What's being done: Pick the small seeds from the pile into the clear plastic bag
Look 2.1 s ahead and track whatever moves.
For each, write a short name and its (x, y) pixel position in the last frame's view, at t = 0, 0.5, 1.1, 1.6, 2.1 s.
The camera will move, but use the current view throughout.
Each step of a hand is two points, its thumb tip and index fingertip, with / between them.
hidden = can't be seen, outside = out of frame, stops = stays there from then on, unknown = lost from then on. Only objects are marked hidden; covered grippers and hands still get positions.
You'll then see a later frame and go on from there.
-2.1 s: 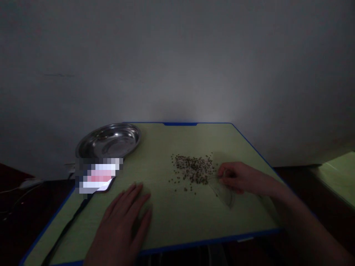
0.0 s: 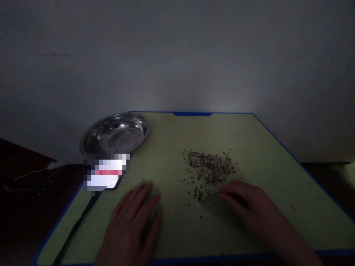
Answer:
clear plastic protractor: (221, 208) (221, 201) (230, 192) (236, 190) (226, 194)
left hand: (159, 217)/(162, 196) (158, 216)/(162, 196) (157, 232)/(164, 211) (180, 230)/(183, 217) unknown
right hand: (223, 193)/(218, 199) (223, 190)/(219, 194) (231, 181)/(228, 186) (237, 179)/(235, 185) (227, 185)/(225, 192)

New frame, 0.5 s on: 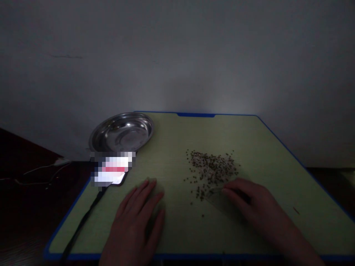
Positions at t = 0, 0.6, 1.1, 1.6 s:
clear plastic protractor: (223, 201) (232, 192) (239, 191) (228, 194)
left hand: (161, 212)/(166, 193) (160, 227)/(167, 207) (182, 227)/(185, 215) unknown
right hand: (225, 190)/(221, 194) (233, 181)/(230, 187) (239, 179)/(237, 186) (229, 186)/(228, 192)

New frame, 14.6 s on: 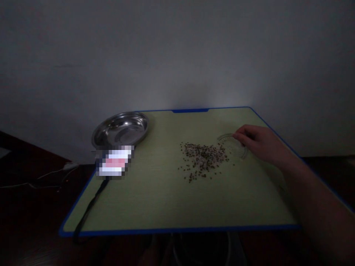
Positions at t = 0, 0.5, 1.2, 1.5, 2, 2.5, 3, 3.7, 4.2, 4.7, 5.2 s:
clear plastic protractor: (232, 146) (233, 144) (235, 138) (226, 140) (214, 150) (195, 180) (207, 160) (188, 130) (179, 141) (174, 170) (173, 177)
pile of small seeds: (203, 158) (203, 158) (203, 158) (203, 158) (201, 159) (199, 156) (199, 157) (200, 155) (200, 155) (200, 166) (194, 159)
right hand: (232, 134)/(236, 142) (232, 134)/(237, 141) (237, 129)/(239, 136) (227, 132)/(230, 139) (216, 140)/(218, 146) (195, 173)/(198, 178) (207, 152)/(210, 158) (191, 126)/(190, 128) (178, 137)/(175, 138) (175, 161)/(170, 165) (175, 169)/(173, 175)

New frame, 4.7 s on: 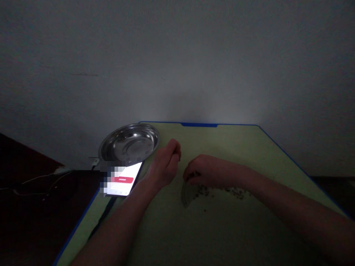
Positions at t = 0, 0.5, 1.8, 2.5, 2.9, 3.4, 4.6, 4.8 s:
clear plastic protractor: (190, 192) (189, 201) (211, 197) (226, 191) (231, 199) (231, 206) (226, 197) (226, 198)
pile of small seeds: (219, 190) (212, 182) (212, 177) stops
left hand: (175, 155)/(178, 159) (181, 156)/(177, 158) (185, 155)/(180, 150) (185, 151)/(181, 158) (188, 153)/(183, 159) (185, 153)/(181, 158) (187, 155)/(184, 158) (188, 155)/(184, 157)
right hand: (191, 182)/(184, 186) (192, 192)/(190, 199) (216, 190)/(210, 193) (226, 188)/(225, 193) (232, 193)/(231, 200) (231, 200)/(233, 206) (224, 192)/(225, 199) (224, 193)/(223, 199)

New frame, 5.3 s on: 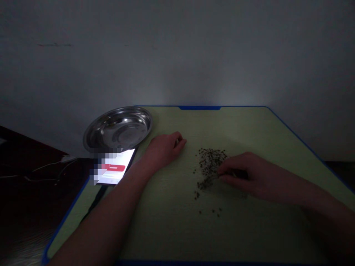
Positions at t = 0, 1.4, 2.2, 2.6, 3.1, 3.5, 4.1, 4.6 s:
clear plastic protractor: (225, 185) (206, 204) (180, 212) (209, 240) (210, 240) (213, 247) (269, 166) (248, 148)
pile of small seeds: (211, 165) (215, 164) (222, 166) stops
right hand: (222, 180)/(222, 186) (207, 195)/(206, 197) (180, 200)/(178, 205) (207, 222)/(206, 227) (210, 226)/(208, 228) (215, 237)/(212, 241) (277, 159)/(271, 164) (253, 142)/(249, 145)

